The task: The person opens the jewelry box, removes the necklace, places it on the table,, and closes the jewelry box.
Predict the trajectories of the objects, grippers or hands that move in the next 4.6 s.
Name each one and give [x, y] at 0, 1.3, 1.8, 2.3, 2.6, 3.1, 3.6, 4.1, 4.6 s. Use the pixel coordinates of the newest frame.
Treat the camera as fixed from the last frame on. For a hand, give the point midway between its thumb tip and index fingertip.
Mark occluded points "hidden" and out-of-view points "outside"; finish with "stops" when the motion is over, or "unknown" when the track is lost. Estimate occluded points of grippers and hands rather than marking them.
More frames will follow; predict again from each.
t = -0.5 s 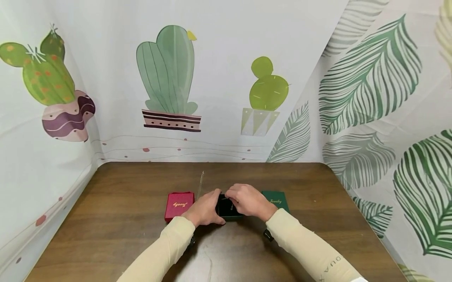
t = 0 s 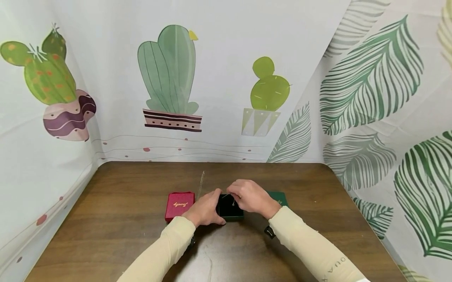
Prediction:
silver pendant necklace: [231, 198] [232, 198] [228, 203] [233, 208] [233, 208] [233, 208] [233, 208] [234, 200] [235, 199]
black foam insert: [228, 207] [228, 207] [228, 207] [228, 207] [228, 207] [231, 207] [231, 205] [232, 198] [234, 196]
left hand: [225, 208] [226, 206] [226, 207] [226, 208] [226, 208] [226, 208] [226, 208] [228, 208] [226, 194]
right hand: [232, 195] [232, 196] [231, 206] [239, 197] [241, 195] [240, 199] [240, 196] [242, 191] [244, 189]

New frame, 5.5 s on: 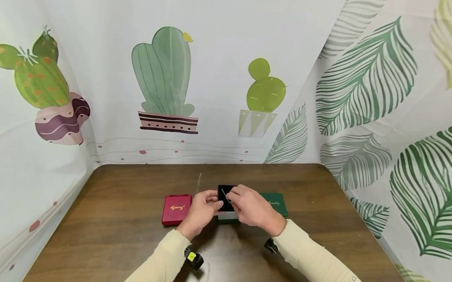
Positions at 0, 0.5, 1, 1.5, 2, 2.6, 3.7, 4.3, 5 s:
silver pendant necklace: [227, 197] [225, 193] [226, 190] [231, 191] [232, 186] [233, 180] [237, 175] [240, 178] [239, 178]
black foam insert: [227, 198] [227, 198] [228, 200] [230, 201] [232, 202] [232, 204] [232, 206] [236, 213] [235, 215]
left hand: [223, 198] [223, 198] [225, 200] [225, 201] [225, 203] [225, 204] [225, 205] [229, 212] [227, 216]
right hand: [232, 203] [231, 199] [233, 194] [234, 187] [236, 181] [237, 175] [240, 158] [243, 153] [243, 149]

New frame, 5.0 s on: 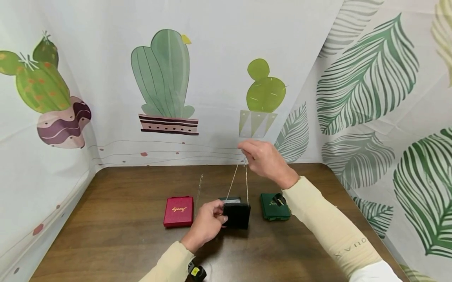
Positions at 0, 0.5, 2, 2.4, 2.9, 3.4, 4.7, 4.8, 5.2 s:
silver pendant necklace: [240, 179] [249, 183] [248, 177] [253, 179] [253, 182] [250, 177] [247, 187] [246, 188] [248, 192]
black foam insert: [237, 216] [238, 221] [231, 210] [231, 210] [230, 210] [231, 210] [227, 211] stops
left hand: [229, 217] [230, 222] [224, 211] [223, 211] [223, 211] [224, 211] [220, 212] stops
right hand: [243, 150] [245, 147] [252, 156] [253, 163] [253, 163] [254, 165] [257, 191] [258, 199] [255, 222]

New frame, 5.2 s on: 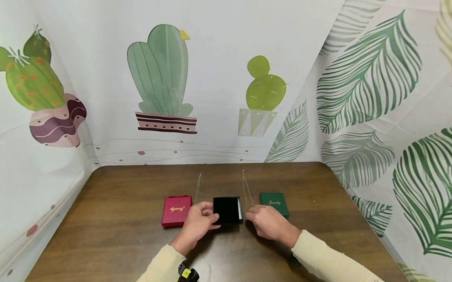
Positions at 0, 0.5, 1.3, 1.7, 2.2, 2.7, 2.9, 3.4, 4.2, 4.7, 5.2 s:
black foam insert: [226, 211] [227, 210] [231, 211] [232, 213] [238, 206] [239, 206] [238, 207] [241, 207] [237, 210] [234, 211] [232, 212]
green jewelry box base: [240, 213] [240, 213] [240, 213] [240, 213] [225, 211] [227, 214] [228, 214] [230, 215] stops
left hand: [219, 212] [219, 212] [224, 213] [225, 214] [221, 209] [224, 216] stops
right hand: [254, 222] [254, 231] [237, 214] [237, 214] [242, 209] [243, 209] [242, 211] [244, 211] [241, 214] [238, 214] [237, 215]

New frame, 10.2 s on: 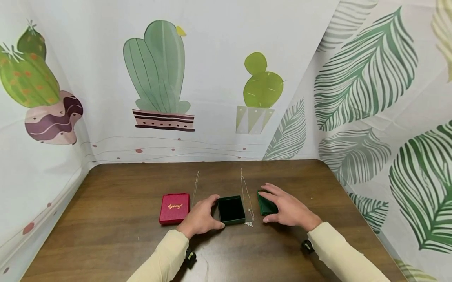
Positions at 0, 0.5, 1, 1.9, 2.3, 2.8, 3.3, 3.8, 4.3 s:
green jewelry box lid: [268, 204] [268, 204] [273, 202] [268, 203] [264, 203] [260, 204] [253, 206] [241, 209] [234, 211]
green jewelry box base: [231, 212] [231, 212] [231, 212] [231, 212] [231, 213] [231, 212] [230, 213] [224, 215] [225, 223]
right hand: [263, 207] [277, 204] [279, 204] [275, 203] [271, 202] [265, 203] [259, 205] [246, 206] [240, 208]

